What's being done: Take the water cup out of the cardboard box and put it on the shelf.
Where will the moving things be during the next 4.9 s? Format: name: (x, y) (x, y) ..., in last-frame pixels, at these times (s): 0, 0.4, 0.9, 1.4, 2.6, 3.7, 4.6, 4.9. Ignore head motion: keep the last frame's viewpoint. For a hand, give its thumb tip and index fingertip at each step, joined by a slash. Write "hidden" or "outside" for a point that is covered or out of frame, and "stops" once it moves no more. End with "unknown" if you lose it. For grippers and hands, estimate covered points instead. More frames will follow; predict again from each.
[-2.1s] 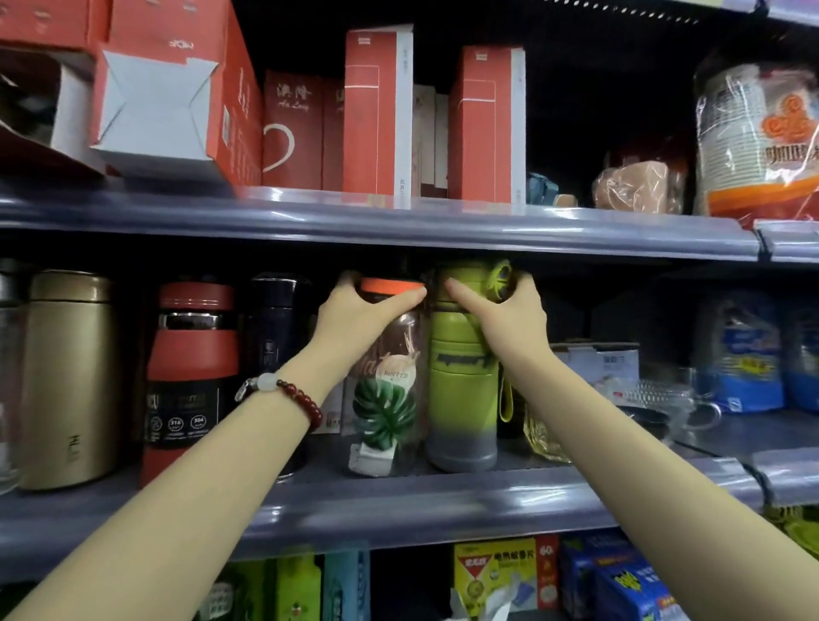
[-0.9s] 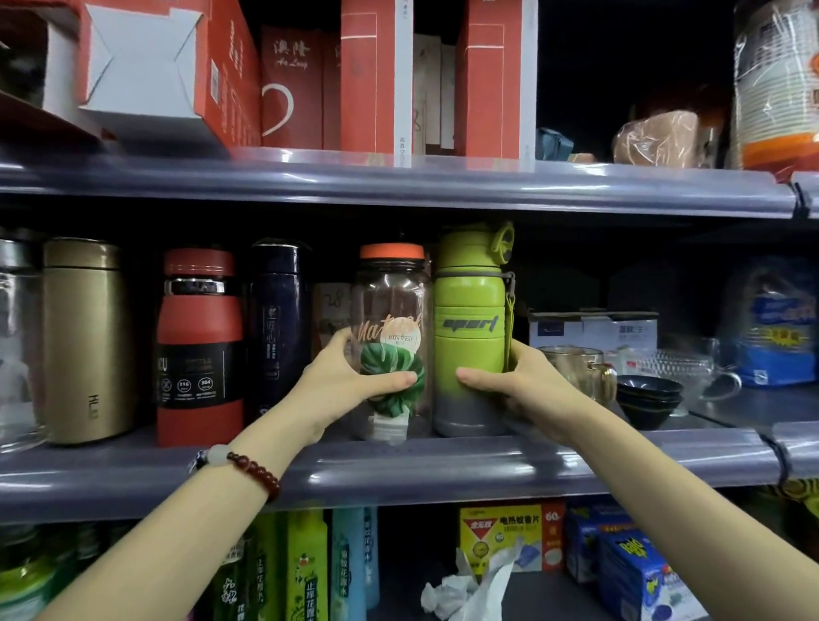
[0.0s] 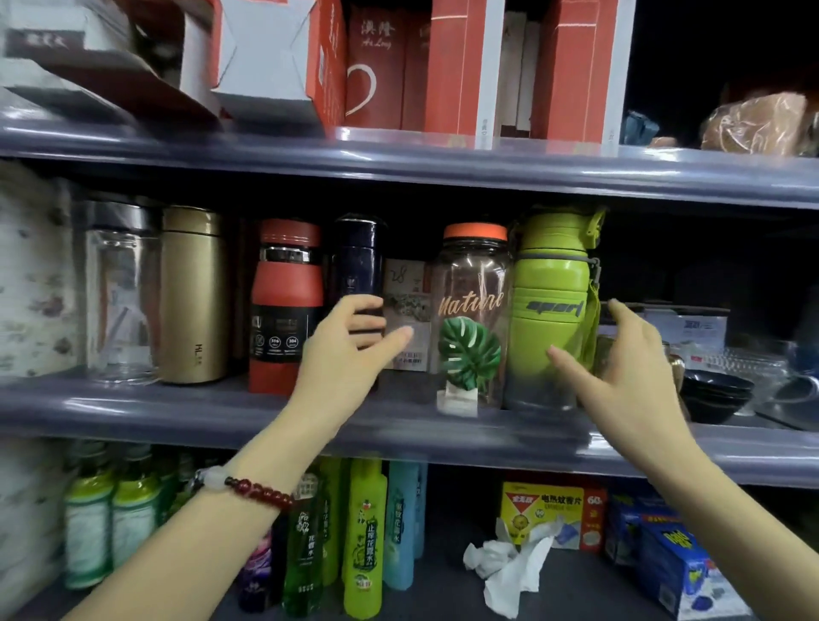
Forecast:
red thermos with black label: (285, 309) (285, 309) (283, 311) (288, 311) (305, 311) (308, 313) (323, 315) (322, 314)
dark navy thermos: (354, 288) (354, 288) (353, 310) (357, 309) (371, 309) (370, 310) (387, 312) (387, 310)
left hand: (411, 328)/(387, 296) (259, 318)/(238, 286) (289, 365)/(283, 330) (291, 373)/(281, 318) (287, 376)/(287, 317) (298, 376)/(284, 324) (311, 388)/(313, 340) (308, 390)/(311, 341)
right hand: (548, 347)/(608, 297) (323, 338)/(397, 294) (322, 342)/(369, 312) (326, 343)/(367, 308) (329, 351)/(373, 324) (329, 354)/(366, 324) (344, 353)/(402, 315) (340, 362)/(409, 313)

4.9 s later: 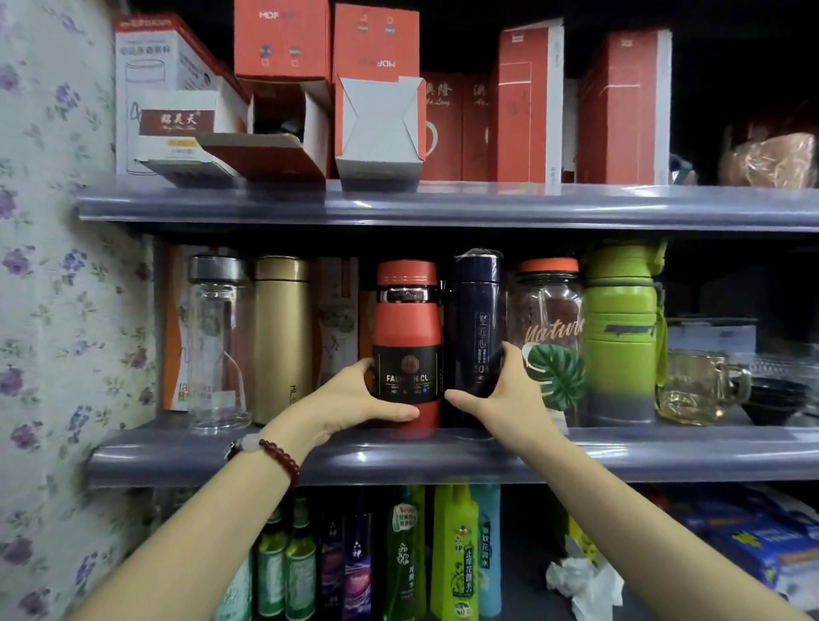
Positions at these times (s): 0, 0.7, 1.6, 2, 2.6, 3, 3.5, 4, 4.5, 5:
gold thermos: (282, 341) (282, 341) (285, 342) (288, 342) (293, 343) (304, 344) (307, 339) (322, 344) (332, 344) (330, 348)
clear glass tumbler with silver lid: (218, 343) (218, 343) (223, 345) (225, 344) (235, 346) (240, 348) (252, 343) (259, 346) (267, 348) (267, 353)
left hand: (418, 422)/(402, 374) (326, 365)/(300, 332) (237, 385)/(227, 350) (199, 341)/(223, 353) (254, 393)/(235, 351) (256, 396)/(237, 353) (261, 390)/(248, 349) (267, 407)/(250, 350) (277, 406)/(259, 349) (275, 415)/(255, 356)
right hand: (444, 392)/(493, 342) (450, 399)/(485, 328) (258, 370)/(305, 336) (260, 370)/(308, 336) (256, 384)/(322, 330) (258, 398)/(333, 329) (279, 339)/(344, 322) (294, 375)/(338, 352) (304, 372)/(349, 346) (300, 400)/(351, 361)

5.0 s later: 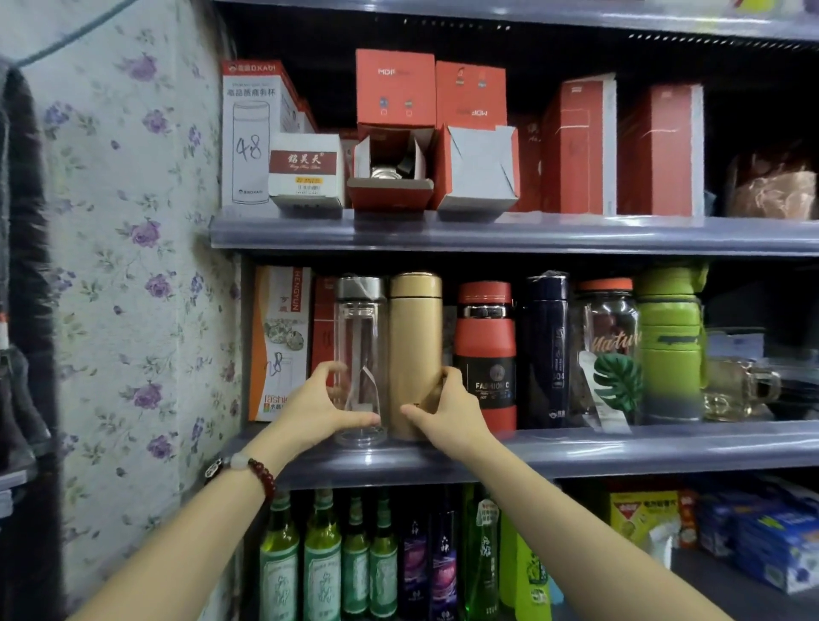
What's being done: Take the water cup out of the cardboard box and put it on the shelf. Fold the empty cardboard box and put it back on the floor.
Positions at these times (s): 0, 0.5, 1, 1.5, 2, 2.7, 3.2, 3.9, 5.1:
left hand: (383, 418)/(349, 364) (369, 390)/(343, 353) (312, 524)/(287, 500) unknown
right hand: (404, 403)/(438, 368) (431, 398)/(440, 382) (355, 510)/(357, 488) unknown

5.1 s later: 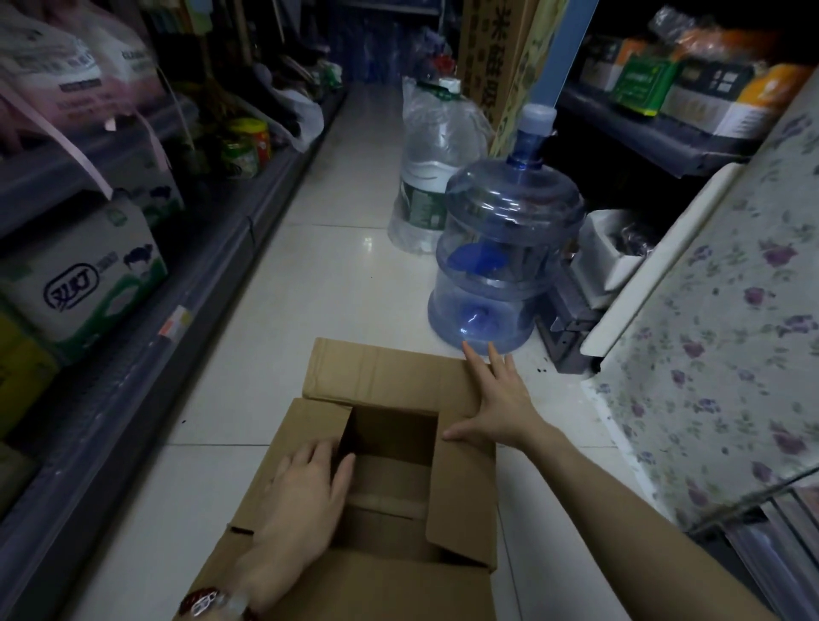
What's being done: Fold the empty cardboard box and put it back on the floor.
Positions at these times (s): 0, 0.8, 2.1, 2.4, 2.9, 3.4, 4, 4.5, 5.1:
brown cardboard box: (377, 493) (376, 525) (338, 523) (339, 519) (338, 517) (335, 501) (342, 477) (345, 401) hidden
left hand: (349, 448)/(339, 432) (339, 435)/(344, 423) (301, 472)/(309, 444) (303, 471)/(310, 446) (300, 458)/(305, 453) (303, 463)/(293, 460) (285, 469)/(280, 437) (254, 373)/(256, 338) unknown
right hand: (439, 432)/(467, 340) (446, 478)/(449, 451) (403, 620)/(414, 518) (401, 614)/(413, 512) (406, 567)/(419, 474) (389, 433)/(419, 391) (398, 446)/(410, 410) (432, 358)/(451, 327) unknown

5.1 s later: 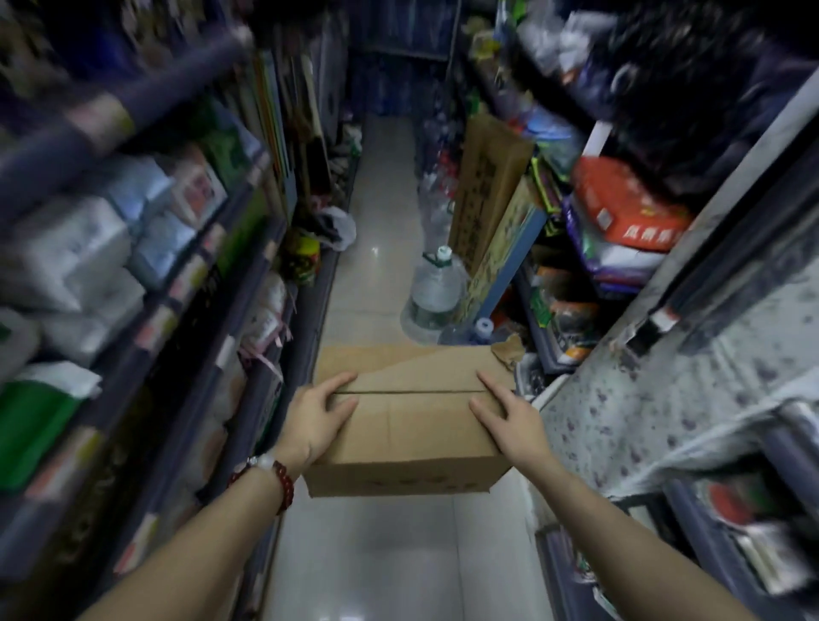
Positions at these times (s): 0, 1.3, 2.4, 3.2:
brown cardboard box: (409, 416) (390, 213) (374, 217) (369, 307)
left hand: (356, 400)/(355, 373) (355, 195)/(353, 187) (352, 216)/(349, 208) (354, 311)/(348, 300)
right hand: (471, 395)/(476, 367) (431, 198)/(436, 190) (397, 214)/(403, 209) (382, 308)/(393, 298)

